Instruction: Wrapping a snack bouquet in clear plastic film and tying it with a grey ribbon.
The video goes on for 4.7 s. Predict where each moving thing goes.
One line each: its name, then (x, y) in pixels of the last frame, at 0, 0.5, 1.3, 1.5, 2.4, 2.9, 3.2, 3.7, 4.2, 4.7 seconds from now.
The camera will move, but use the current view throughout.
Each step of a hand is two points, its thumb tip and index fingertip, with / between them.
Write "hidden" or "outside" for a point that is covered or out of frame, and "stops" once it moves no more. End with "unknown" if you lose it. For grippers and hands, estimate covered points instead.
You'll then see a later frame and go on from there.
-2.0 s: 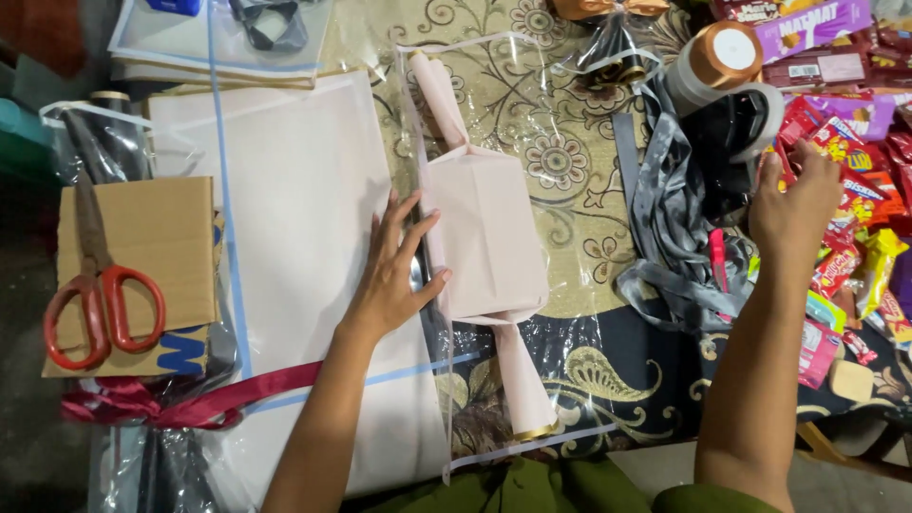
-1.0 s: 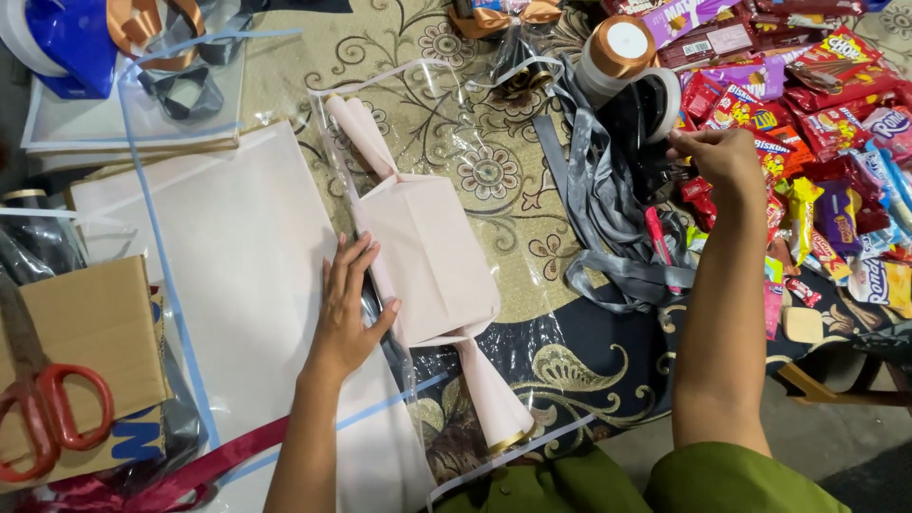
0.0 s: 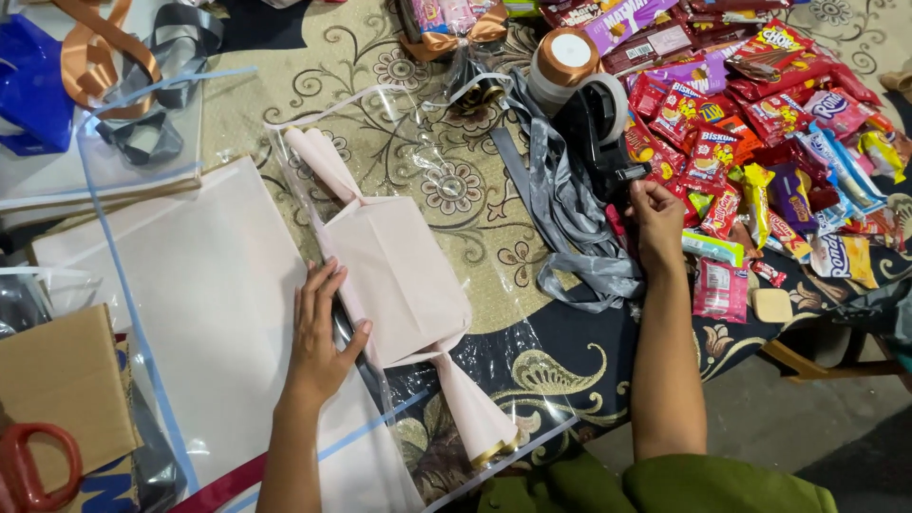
left hand: (370, 322)/(346, 273) (370, 320)/(346, 270) (372, 326)/(347, 278) (373, 327)/(349, 278) (372, 326)/(342, 271) (372, 324)/(343, 279) (371, 326)/(326, 280) (373, 327)/(322, 276) (373, 327)/(342, 295) (374, 324)/(345, 293)
right hand: (632, 183)/(629, 187) (634, 185)/(631, 192) (627, 190)/(629, 193) (636, 195)/(639, 199) (375, 272)/(380, 270) (346, 263)/(348, 267) (338, 277)/(344, 279) (340, 287)/(338, 288) (348, 285)/(363, 272) (394, 275)/(397, 255)

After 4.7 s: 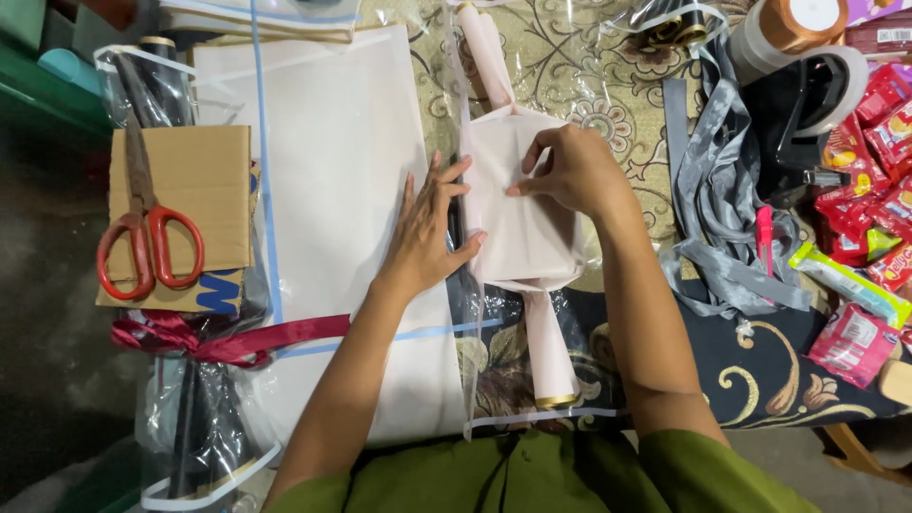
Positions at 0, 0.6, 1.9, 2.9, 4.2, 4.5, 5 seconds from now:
left hand: (485, 241)/(469, 200) (484, 311)/(494, 291) (443, 227)/(426, 192) (560, 255)/(542, 207) (582, 233)/(575, 195) (576, 231)/(567, 203) (580, 233)/(580, 218)
right hand: (520, 199)/(529, 181) (315, 282)/(291, 254) (666, 292)/(663, 271) (602, 213)/(635, 189) (574, 181)/(579, 134) (580, 180)/(572, 136) (558, 154)/(548, 140)

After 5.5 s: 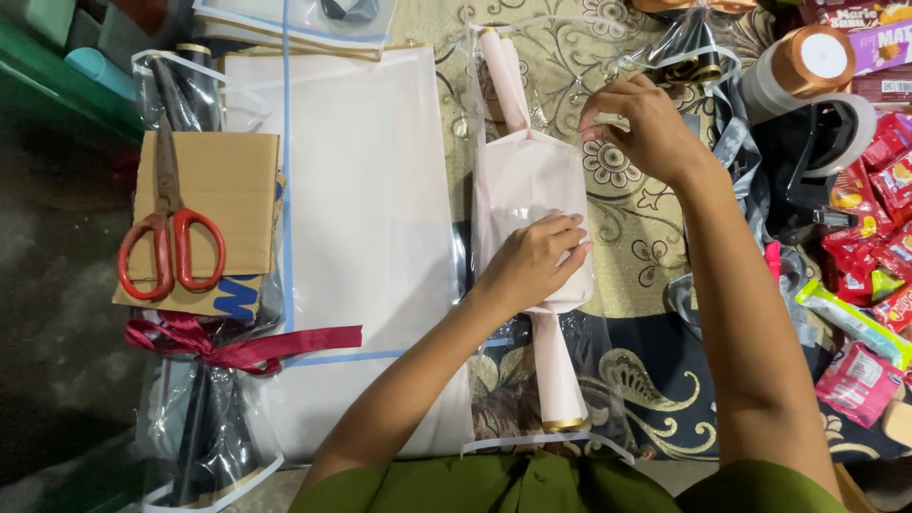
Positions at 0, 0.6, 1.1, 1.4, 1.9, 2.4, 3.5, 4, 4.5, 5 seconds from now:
left hand: (586, 246)/(587, 237) (586, 244)/(576, 248) (586, 242)/(573, 252) (587, 242)/(573, 253) (587, 241)/(572, 253) (585, 249)/(571, 257) (578, 256)/(591, 234) (568, 257)/(591, 203) (575, 238)/(582, 200) (574, 231)/(586, 185)
right hand: (583, 137)/(581, 127) (565, 139)/(555, 125) (582, 132)/(572, 112) (583, 130)/(571, 113) (582, 132)/(573, 114) (588, 128)/(580, 110) (553, 58)/(569, 22) (582, 321)/(597, 314) (591, 382)/(595, 387) (593, 357)/(585, 353)

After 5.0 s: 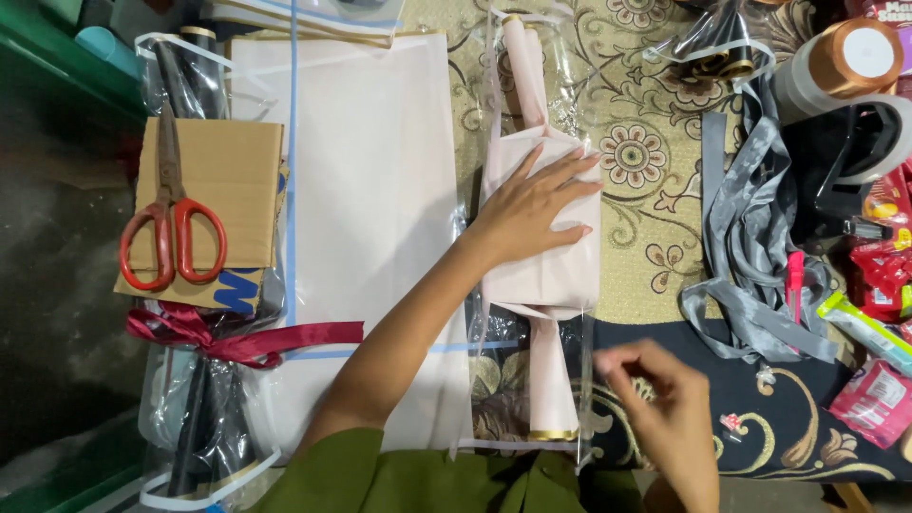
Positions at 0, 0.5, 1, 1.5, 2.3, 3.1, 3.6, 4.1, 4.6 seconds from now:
left hand: (587, 232)/(603, 184) (588, 234)/(594, 184) (589, 236)/(591, 183) (585, 233)/(595, 196) (584, 229)/(597, 197) (583, 232)/(596, 199) (584, 232)/(604, 179) (586, 239)/(601, 155) (583, 240)/(597, 148)
right hand: (600, 365)/(593, 360) (567, 290)/(570, 251) (578, 292)/(591, 243) (684, 264)/(687, 232) (893, 209)/(861, 222) (860, 246)/(837, 259) (831, 237)/(822, 246) (590, 211)/(590, 219) (563, 212)/(560, 214)

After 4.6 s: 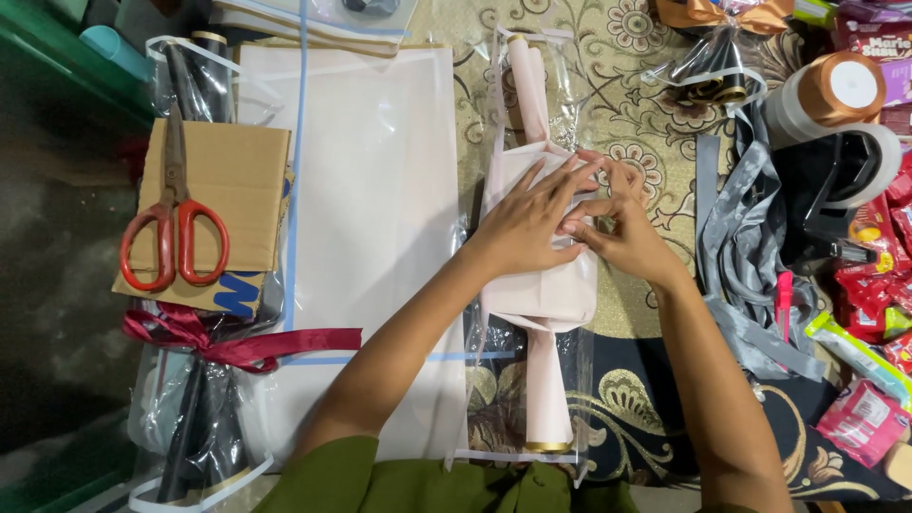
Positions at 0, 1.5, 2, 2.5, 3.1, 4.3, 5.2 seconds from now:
pink paper-wrapped snack bouquet: (539, 237) (539, 237) (548, 227) (564, 217) (511, 229) (525, 207) (530, 188)
clear plastic film with white border: (537, 247) (537, 244) (546, 236) (563, 228) (514, 239) (525, 224) (528, 207)
left hand: (582, 253)/(597, 164) (460, 200)/(454, 184) (502, 252)/(483, 221) (508, 250)/(502, 211) (428, 214)/(442, 193) (479, 271)/(466, 270) (492, 272)/(483, 265)
right hand: (564, 225)/(560, 226) (608, 216)/(601, 220) (590, 233)/(587, 225) (658, 212)/(625, 202) (607, 236)/(596, 202) (568, 270)/(571, 292) (557, 287)/(560, 294)

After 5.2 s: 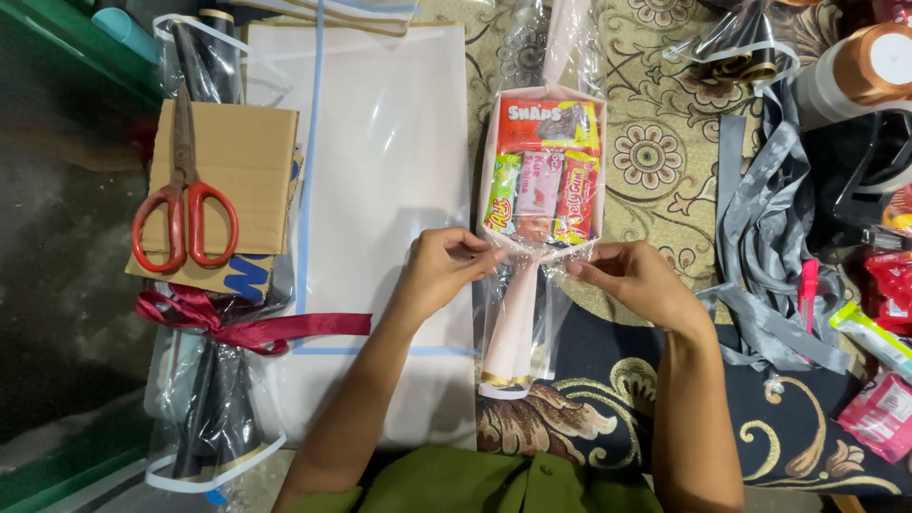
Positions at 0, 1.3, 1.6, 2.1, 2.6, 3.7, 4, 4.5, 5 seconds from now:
pink paper-wrapped snack bouquet: (543, 171) (555, 142) (556, 146) (559, 166) (563, 162) (562, 160) (562, 160) (562, 160) (556, 142)
clear plastic film with white border: (540, 191) (550, 162) (552, 166) (556, 185) (561, 181) (560, 183) (560, 183) (560, 183) (554, 163)
grey satin ribbon: hidden hidden hidden hidden hidden (746, 222) (755, 196) (624, 217) (612, 216)
left hand: (503, 258)/(493, 251) (509, 262)/(491, 207) (512, 261)/(501, 215) (538, 281)/(524, 246) (533, 283)/(529, 235) (513, 259)/(510, 240) (508, 261)/(506, 250) (516, 275)/(505, 251) (521, 271)/(522, 235)
right hand: (569, 273)/(572, 281) (561, 251)/(553, 239) (557, 252)/(547, 240) (550, 249)/(540, 266) (547, 251)/(547, 270) (748, 236)/(748, 238) (745, 201)/(748, 201) (604, 245)/(607, 249) (570, 252)/(570, 228)

